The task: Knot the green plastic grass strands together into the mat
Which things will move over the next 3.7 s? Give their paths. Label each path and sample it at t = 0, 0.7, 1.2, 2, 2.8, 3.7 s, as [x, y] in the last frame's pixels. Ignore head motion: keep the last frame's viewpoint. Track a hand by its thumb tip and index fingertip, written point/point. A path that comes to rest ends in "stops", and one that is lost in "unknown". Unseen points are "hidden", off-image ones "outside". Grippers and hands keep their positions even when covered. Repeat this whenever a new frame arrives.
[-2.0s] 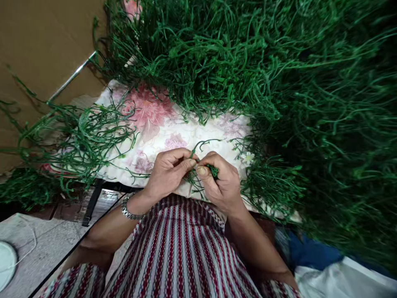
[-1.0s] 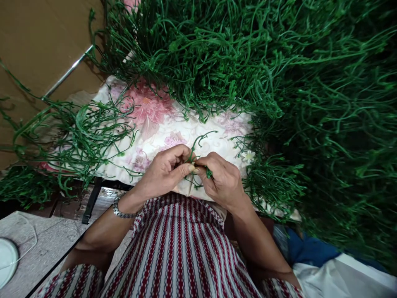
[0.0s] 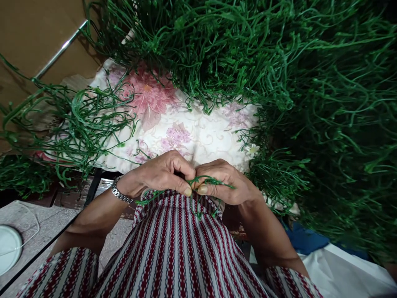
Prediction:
green plastic grass sprig: [192, 184] [190, 157] [197, 148] [195, 164] [186, 142] [172, 141]
left hand: [195, 192]/[177, 191] [198, 161]/[193, 160] [198, 150]/[197, 153] [200, 170]/[181, 180] [197, 137]/[202, 142] [186, 123]/[182, 144]
right hand: [198, 190]/[199, 195] [220, 162]/[217, 169] [199, 158]/[198, 150] [201, 179]/[202, 184] [188, 159]/[186, 142] [198, 173]/[197, 176]

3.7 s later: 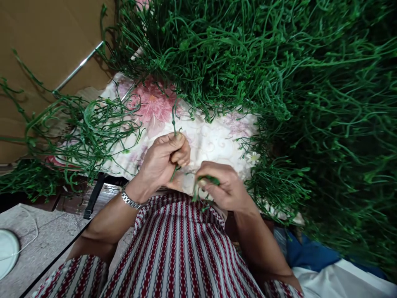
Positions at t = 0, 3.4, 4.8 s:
right hand: [200, 180]/[198, 183] [256, 178]/[261, 163] unknown

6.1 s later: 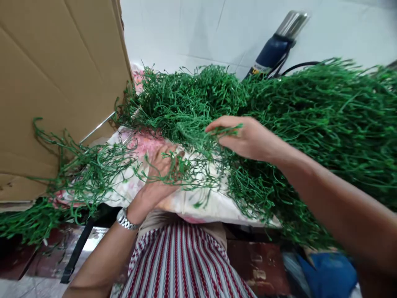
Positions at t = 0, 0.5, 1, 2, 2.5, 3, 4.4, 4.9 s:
loose bunch of green plastic grass strands: [195, 157] [184, 156] stops
green plastic grass sprig: hidden hidden [190, 192] [176, 204] [176, 199] [198, 189] [195, 202] [198, 181]
left hand: [179, 169]/[183, 156] [175, 196]/[177, 184] [178, 205]/[192, 202] [151, 207]/[163, 201] [161, 200]/[166, 196] [188, 194]/[196, 181] [193, 195]/[195, 204] [197, 173]/[199, 174]
right hand: [221, 138]/[208, 134] [214, 181]/[205, 170] [220, 184]/[212, 178] [188, 165]/[186, 161] [208, 199]/[205, 190] [209, 189]/[205, 184] [202, 202]/[205, 208] [198, 180]/[200, 172]

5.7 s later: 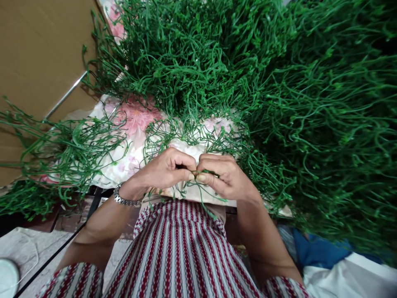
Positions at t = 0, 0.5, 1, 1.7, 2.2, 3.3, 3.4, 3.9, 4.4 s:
green plastic grass sprig: [194, 180] [197, 165] [200, 169] [195, 166] [191, 163] [182, 164] [182, 163] [188, 166] [190, 168]
left hand: [193, 175]/[187, 181] [198, 164]/[191, 169] [194, 164]/[196, 172] [200, 158]/[194, 164] [199, 153]/[196, 157] [196, 141]/[196, 146] [193, 141]/[195, 137] [187, 161]/[186, 162] [184, 164]/[181, 174]
right hand: [197, 179]/[201, 181] [213, 146]/[210, 152] [197, 171]/[204, 172] [203, 156]/[202, 156] [191, 166]/[197, 169] [183, 167]/[185, 158] [185, 164]/[187, 160] [192, 167]/[194, 165] [194, 167]/[196, 170]

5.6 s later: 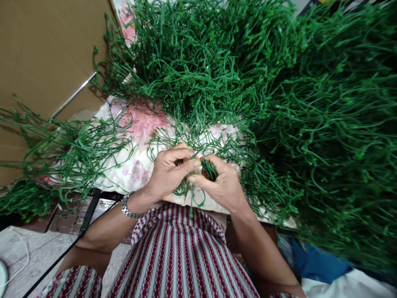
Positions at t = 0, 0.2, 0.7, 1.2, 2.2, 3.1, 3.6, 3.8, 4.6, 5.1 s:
green plastic grass sprig: [191, 177] [188, 175] [189, 171] [187, 174] [189, 174] [188, 175] [189, 175] [188, 173] [184, 186] [169, 195]
left hand: [202, 162]/[199, 167] [202, 159]/[197, 165] [202, 148]/[198, 152] [199, 147]/[193, 155] [195, 155]/[197, 155] [193, 174]/[184, 181] [193, 168]/[194, 173] [190, 165]/[194, 169] [197, 183]/[180, 186] [184, 190]/[174, 192]
right hand: [189, 176]/[196, 168] [193, 175]/[195, 176] [197, 167]/[199, 169] [194, 179]/[197, 181] [196, 168]/[197, 166] [203, 178]/[199, 179] [201, 174]/[201, 175] [200, 169]/[199, 168] [195, 186]/[197, 189] [204, 199]/[205, 203]

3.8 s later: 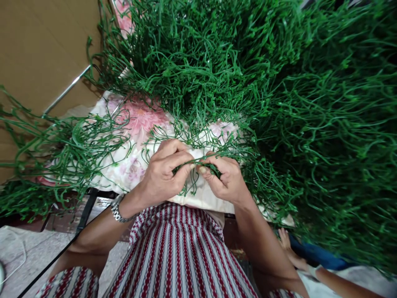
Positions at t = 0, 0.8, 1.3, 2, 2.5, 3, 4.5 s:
green plastic grass sprig: [189, 172] [184, 186] [169, 195] [182, 179] [181, 182] [178, 167] [188, 173]
left hand: [191, 164]/[194, 168] [198, 183]/[180, 185] [185, 191]/[174, 192] [194, 158]/[185, 165] [191, 153]/[189, 162] [177, 147]/[173, 154] [185, 159]/[181, 161]
right hand: [201, 168]/[199, 167] [196, 186]/[197, 188] [205, 199]/[206, 203] [185, 174]/[188, 158] [189, 174]/[192, 178] [333, 196]/[317, 183] [386, 191]/[368, 164]

